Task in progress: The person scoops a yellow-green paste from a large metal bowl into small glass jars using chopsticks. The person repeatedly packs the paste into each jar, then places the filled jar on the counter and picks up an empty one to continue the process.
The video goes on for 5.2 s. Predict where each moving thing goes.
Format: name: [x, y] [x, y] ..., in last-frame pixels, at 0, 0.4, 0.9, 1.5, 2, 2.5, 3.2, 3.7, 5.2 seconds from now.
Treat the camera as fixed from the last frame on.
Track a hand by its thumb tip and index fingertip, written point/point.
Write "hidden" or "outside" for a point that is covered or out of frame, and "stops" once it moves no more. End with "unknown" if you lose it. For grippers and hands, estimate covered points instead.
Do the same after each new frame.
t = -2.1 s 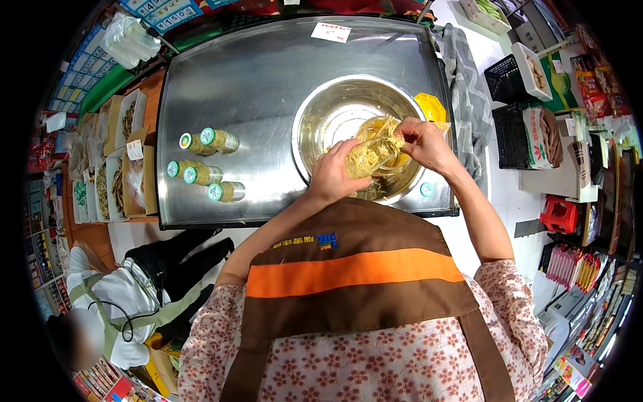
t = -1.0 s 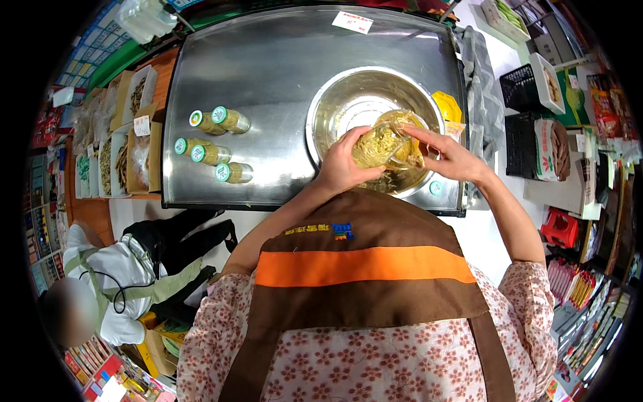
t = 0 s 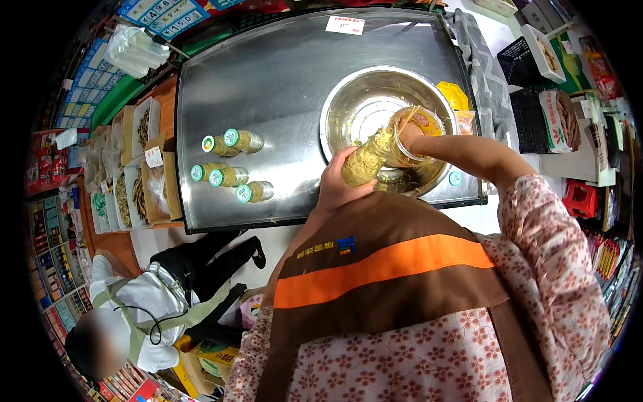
open glass jar of yellow-green paste: [367, 158] [359, 161] [363, 161] [374, 158] [391, 152] [402, 152] [409, 144] [421, 157] [370, 150]
left hand: [374, 183]/[358, 151] [368, 184]/[350, 154] [371, 182]/[353, 152] [379, 182]/[365, 150] [392, 177]/[381, 142] [401, 176]/[392, 139] [411, 177]/[394, 139] [421, 187]/[410, 145] [384, 170]/[374, 140]
right hand: [403, 144]/[403, 138] [409, 143]/[407, 136] [418, 142]/[414, 135] [440, 144]/[438, 130] [442, 137]/[439, 124] [446, 148]/[443, 138] [444, 131]/[435, 123] [446, 153]/[429, 138] [435, 119]/[443, 112]

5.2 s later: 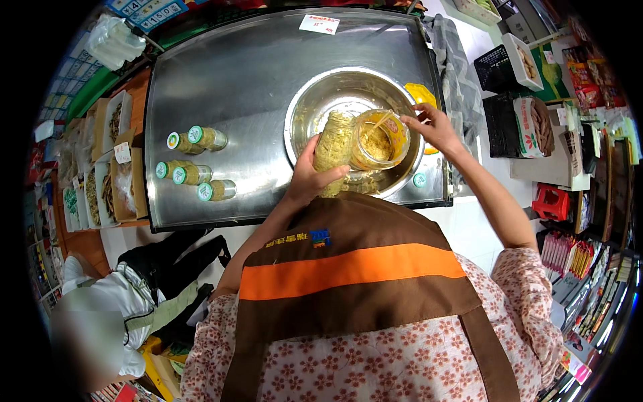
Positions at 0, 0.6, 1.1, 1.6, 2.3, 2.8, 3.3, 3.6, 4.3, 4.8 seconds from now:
open glass jar of yellow-green paste: [335, 149] [337, 149] [349, 157] [368, 163] [373, 169] [363, 169] [359, 161] [361, 163] [351, 160] [360, 178]
pair of wooden chopsticks: [377, 126] [379, 131] [430, 96] [422, 99] [422, 109] [411, 119] [411, 118] [400, 117] [398, 129] [396, 161]
left hand: [347, 168]/[339, 139] [353, 174]/[339, 136] [358, 175]/[353, 139] [375, 188]/[371, 139] [377, 197]/[375, 149] [370, 196]/[367, 150] [367, 189]/[359, 145] [368, 192]/[362, 147] [363, 191]/[348, 147] [362, 204]/[359, 160]
right hand: [404, 119]/[413, 113] [384, 117]/[380, 124] [463, 79]/[448, 87] [455, 46]/[445, 58] [463, 50]/[454, 61] [453, 62]/[442, 77] [463, 76]/[448, 94] [438, 64]/[429, 82] [473, 94]/[447, 121] [487, 155]/[449, 175]

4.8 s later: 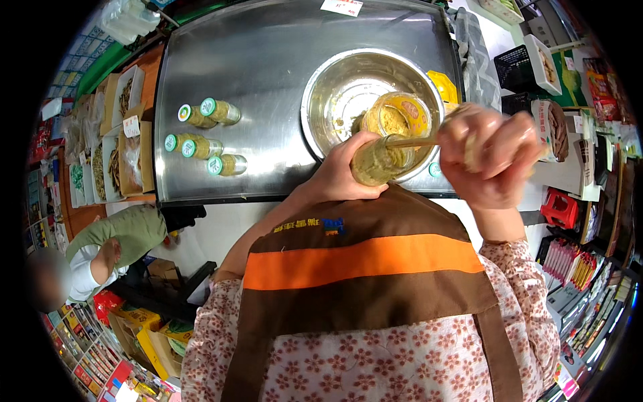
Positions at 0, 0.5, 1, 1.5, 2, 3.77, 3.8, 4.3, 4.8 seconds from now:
open glass jar of yellow-green paste: [382, 160] [381, 161] [373, 148] [376, 152] [370, 147] [341, 140] [344, 139] [344, 139] [355, 136]
pair of wooden chopsticks: [437, 141] [438, 152] [419, 139] [427, 110] [439, 104] hidden hidden hidden hidden
left hand: [382, 187]/[382, 141] [382, 188]/[381, 142] [380, 179]/[377, 136] [379, 183]/[379, 140] [376, 179]/[377, 132] [353, 169]/[339, 132] [354, 169]/[339, 130] [353, 166]/[344, 129] [361, 160]/[355, 129]
right hand: [535, 146]/[492, 162] [502, 149]/[479, 166] [497, 123]/[473, 142] [489, 55]/[478, 88] [495, 49]/[485, 89] [400, 129]/[401, 128] [400, 131]/[401, 129] [403, 129]/[401, 125] [415, 122]/[414, 109]

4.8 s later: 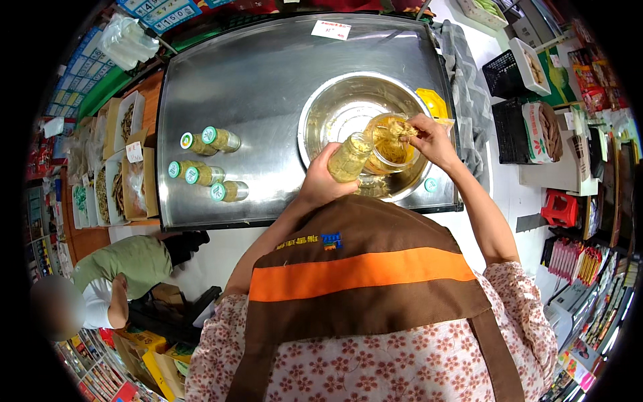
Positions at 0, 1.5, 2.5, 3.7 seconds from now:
open glass jar of yellow-green paste: [350, 158] [392, 166] [401, 164] [395, 165]
left hand: [357, 181]/[349, 151] [388, 190]/[399, 148] [394, 191]/[393, 148] [391, 189]/[392, 150]
right hand: [407, 140]/[405, 127] [437, 120]/[438, 115] [437, 111]/[437, 111] [411, 157]/[418, 149]

